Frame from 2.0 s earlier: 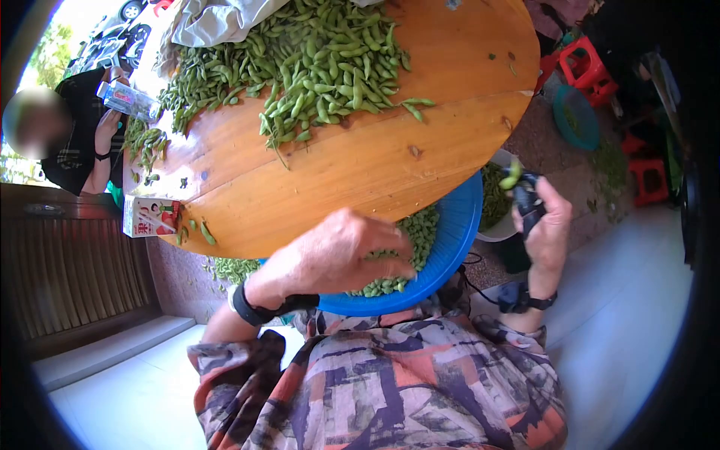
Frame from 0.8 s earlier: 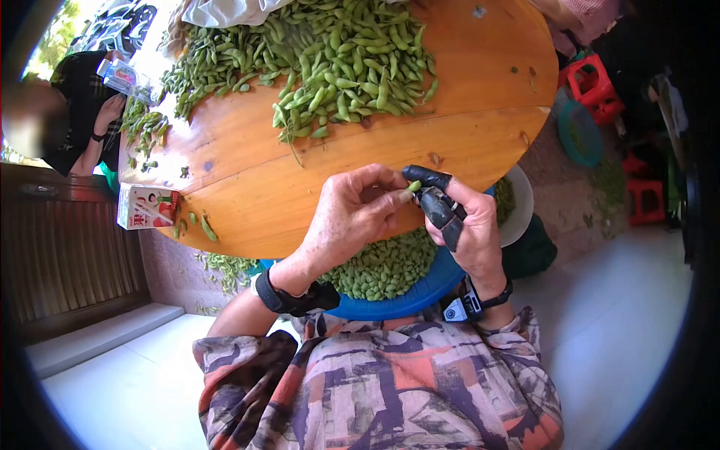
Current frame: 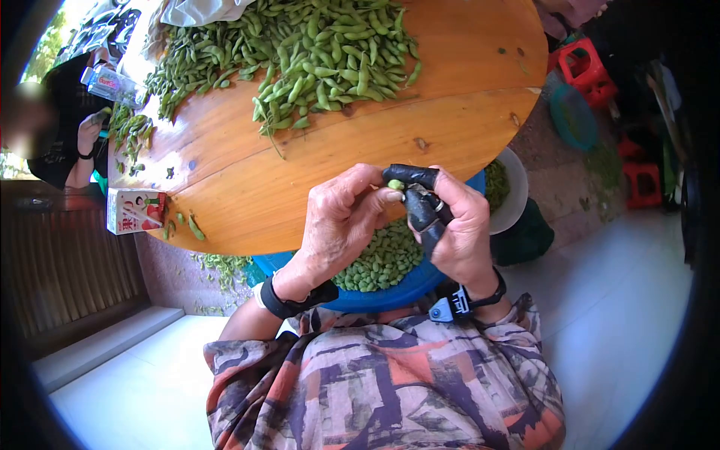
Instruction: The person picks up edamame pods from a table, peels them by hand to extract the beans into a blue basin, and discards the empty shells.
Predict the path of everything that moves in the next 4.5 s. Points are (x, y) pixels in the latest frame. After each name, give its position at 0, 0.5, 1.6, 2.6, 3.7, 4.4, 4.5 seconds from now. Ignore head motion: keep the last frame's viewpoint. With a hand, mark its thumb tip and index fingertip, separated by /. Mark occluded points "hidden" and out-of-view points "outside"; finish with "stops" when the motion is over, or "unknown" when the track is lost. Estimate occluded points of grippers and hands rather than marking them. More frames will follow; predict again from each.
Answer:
green edamame pod: (396, 186) (382, 176) (528, 179) hidden hidden hidden hidden
joined pair of green edamame pods: (413, 74) (413, 74) (413, 74) (398, 171) (388, 174) (388, 168) (404, 165)
left hand: (394, 196)/(389, 192) (383, 182)/(396, 191) (415, 247)/(427, 239) (391, 185)/(390, 183) (383, 176)/(381, 197) (369, 173)/(391, 167) (354, 174)/(376, 160)
right hand: (413, 203)/(403, 179) (408, 198)/(399, 177) (544, 193)/(535, 176) (416, 186)/(402, 161) (416, 187)/(395, 182) (410, 184)/(402, 156) (434, 177)/(415, 151)

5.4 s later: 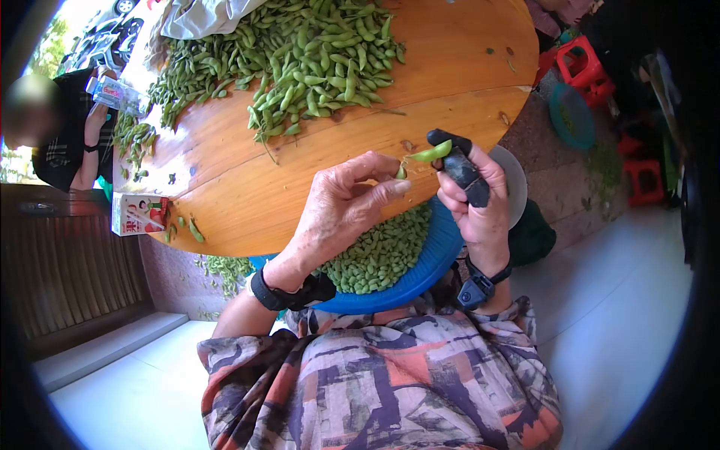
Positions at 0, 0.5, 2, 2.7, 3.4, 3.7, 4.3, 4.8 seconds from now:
joined pair of green edamame pods: (423, 155) (368, 150) (396, 155) (398, 153) (384, 160) (386, 163) (543, 174) hidden
left hand: (402, 186)/(401, 178) (362, 173)/(367, 166) (381, 182)/(389, 167) (379, 175)/(397, 145) (373, 175)/(390, 178) (373, 180)/(391, 191) (363, 229)/(384, 219) (350, 89)/(345, 82)
right hand: (458, 162)/(439, 136) (457, 181)/(433, 149) (411, 198)/(401, 182) (392, 200)/(397, 174) (408, 189)/(402, 173) (416, 180)/(398, 179) (556, 197)/(558, 179) (482, 173)/(471, 148)

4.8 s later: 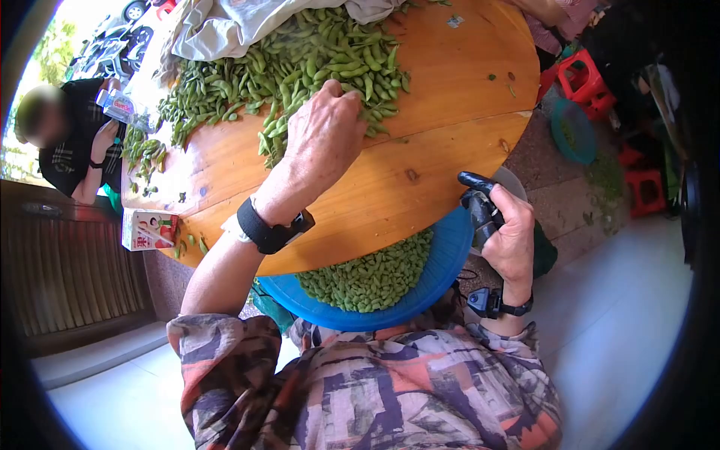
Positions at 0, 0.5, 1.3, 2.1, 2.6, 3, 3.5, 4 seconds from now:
green edamame pod: hidden (377, 182) (381, 215) (364, 220) (501, 197) hidden hidden hidden
green edamame pod: hidden (356, 133) (356, 133) (356, 133) (356, 133) (359, 132) (367, 194) (374, 209)
left hand: (356, 119)/(352, 112) (369, 197)/(373, 195) (386, 225)/(383, 225) (363, 222)/(379, 216) (371, 240)/(384, 228) (346, 139)/(352, 125) (361, 205)/(364, 213) (363, 219)/(363, 215)
right hand: (480, 201)/(470, 177) (408, 208)/(388, 191) (401, 223)/(382, 213) (387, 235)/(381, 215) (517, 209)/(512, 192) (506, 196)/(503, 169) (390, 216)/(372, 198) (393, 224)/(369, 207)

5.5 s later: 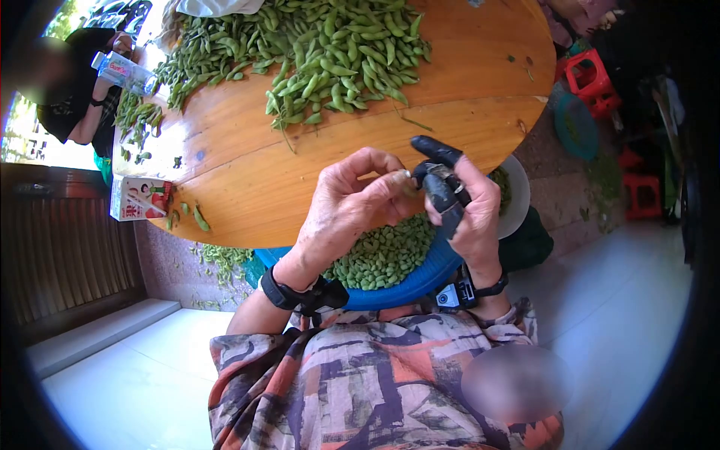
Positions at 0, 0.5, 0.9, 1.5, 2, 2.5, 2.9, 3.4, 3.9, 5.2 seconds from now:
green edamame pod: (409, 180) (412, 182) (414, 200) (406, 189) (402, 183) (410, 190) (524, 201) hidden hidden hidden
green edamame pod: (396, 96) (396, 96) (396, 96) (396, 96) (396, 96) (396, 96) (396, 96) (396, 96) (402, 97) (413, 181)
thin green stem: (415, 123) (415, 123) (415, 123) (415, 123) (415, 123) (415, 123) (415, 123) (451, 144) (474, 151) (474, 151)
left hand: (401, 178)/(401, 179) (404, 192)/(404, 186) (404, 201)/(404, 196) (402, 192)/(411, 198) (395, 185)/(409, 180) (399, 195)/(414, 183) (416, 220)/(424, 217) (426, 142)/(437, 131) (396, 97)/(405, 86) (403, 183)/(400, 195)
right hand: (430, 181)/(422, 148) (430, 195)/(412, 171) (436, 207)/(412, 192) (423, 209)/(417, 189) (427, 199)/(422, 176) (435, 202)/(424, 174) (544, 208)/(537, 192) (532, 185)/(527, 161) (506, 183)/(498, 160) (441, 184)/(412, 173)

